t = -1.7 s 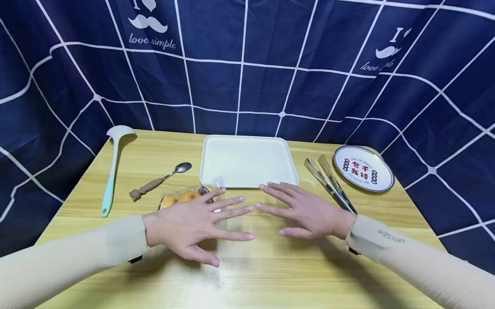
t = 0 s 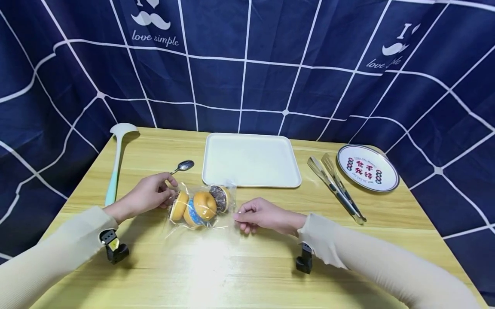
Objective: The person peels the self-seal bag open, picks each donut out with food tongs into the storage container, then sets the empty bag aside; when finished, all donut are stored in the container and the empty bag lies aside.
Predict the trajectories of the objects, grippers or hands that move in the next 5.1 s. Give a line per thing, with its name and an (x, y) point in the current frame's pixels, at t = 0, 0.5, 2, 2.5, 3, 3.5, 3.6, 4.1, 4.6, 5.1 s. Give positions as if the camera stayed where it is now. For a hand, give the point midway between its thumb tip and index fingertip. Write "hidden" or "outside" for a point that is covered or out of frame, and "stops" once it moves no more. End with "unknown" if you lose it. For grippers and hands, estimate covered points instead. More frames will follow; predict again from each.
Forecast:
clear self-seal plastic bag: (203, 209) (241, 216) (253, 216) (249, 217) (249, 223) (251, 225) (250, 225) (250, 226) (251, 227) (253, 229)
chocolate sprinkled donut: (220, 198) (256, 210) (265, 208) (265, 210) (264, 212) stops
blue frosted donut: (205, 205) (245, 216) (252, 213) (252, 216) (251, 220) (251, 222) (251, 222) (250, 223) (251, 226) (255, 228)
left hand: (181, 191) (213, 194) (257, 195) (260, 197) (264, 198) (263, 199) (263, 199) (260, 197) stops
right hand: (243, 225) (280, 241) (293, 200) (279, 194) (278, 190) (275, 191) (276, 190) (285, 188) (287, 183) (282, 201)

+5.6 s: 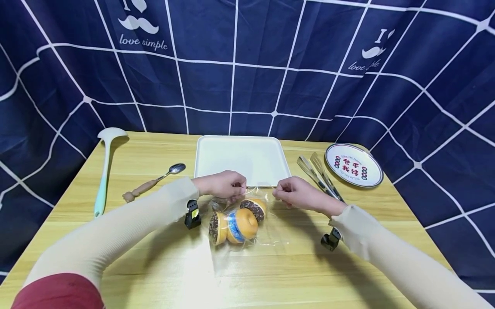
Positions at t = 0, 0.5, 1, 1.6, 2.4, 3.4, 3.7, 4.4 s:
left hand: (248, 195) (251, 194) (257, 199) (258, 202) stops
right hand: (285, 198) (285, 197) (281, 210) (283, 208) (294, 208) (295, 226) (296, 224) (292, 233)

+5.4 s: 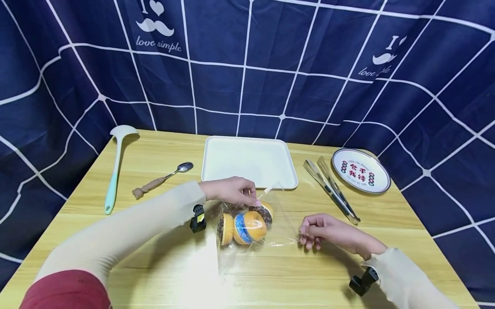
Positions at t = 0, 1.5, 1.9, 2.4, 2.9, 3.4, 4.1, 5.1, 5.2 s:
clear self-seal plastic bag: (255, 227) (255, 231) (255, 231) (255, 231) (253, 228) (252, 226) (248, 218) stops
left hand: (263, 205) (249, 200) (234, 198) (233, 207) (231, 204) (231, 194) (224, 187) stops
right hand: (311, 236) (288, 225) (289, 225) (289, 225) (291, 224) (289, 224) (285, 220) (321, 190) (332, 186)

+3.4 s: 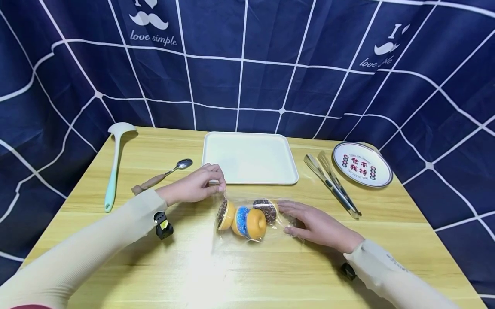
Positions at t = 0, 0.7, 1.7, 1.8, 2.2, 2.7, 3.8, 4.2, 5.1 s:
clear self-seal plastic bag: (251, 222) (247, 215) stops
metal food tongs: (333, 184) (333, 184) (333, 184) (333, 184) (326, 178) (330, 175) (312, 213) (300, 219) (315, 198)
chocolate sprinkled donut: (265, 210) (261, 205) (259, 203) (259, 203) (259, 203) (259, 203) (259, 203) (259, 202) (280, 198)
blue frosted donut: (256, 223) (252, 217) stops
left hand: (230, 191) (223, 184) (220, 183) stops
right hand: (289, 220) (285, 216) (321, 186) (332, 181) (341, 189) (345, 182) (327, 209) (319, 213) (341, 209)

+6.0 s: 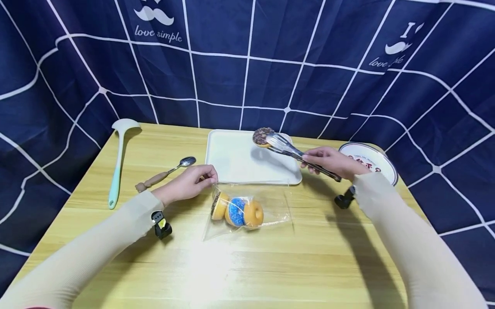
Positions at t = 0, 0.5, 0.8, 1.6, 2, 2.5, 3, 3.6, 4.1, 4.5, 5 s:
metal food tongs: (298, 155) (263, 152) (258, 151) (258, 150) (257, 146) (257, 145) (282, 140) (327, 178) (307, 196) (285, 192) (277, 195)
chocolate sprinkled donut: (265, 137) (235, 138) (230, 137) stops
right hand: (311, 162) (274, 156) (266, 154) (267, 156) (269, 154) (271, 153) (293, 149) (345, 182) (325, 199) (303, 198) (295, 199)

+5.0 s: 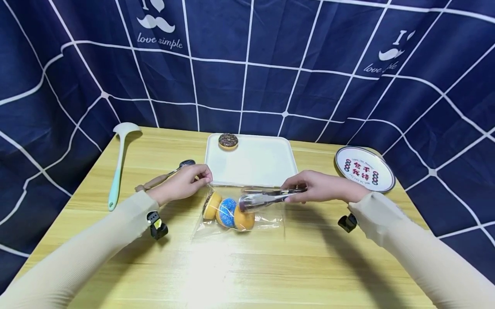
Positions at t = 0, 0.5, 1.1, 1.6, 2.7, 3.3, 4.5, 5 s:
metal food tongs: (274, 197) (274, 202) (276, 202) (298, 195) (321, 162) (303, 146) (288, 154) (287, 154)
blue frosted donut: (244, 216) (244, 216) (247, 219) (264, 204) (292, 155) (279, 138) (270, 147) (268, 148)
right hand: (292, 200) (290, 202) (294, 204) (314, 198) (340, 169) (317, 151) (300, 157) (298, 157)

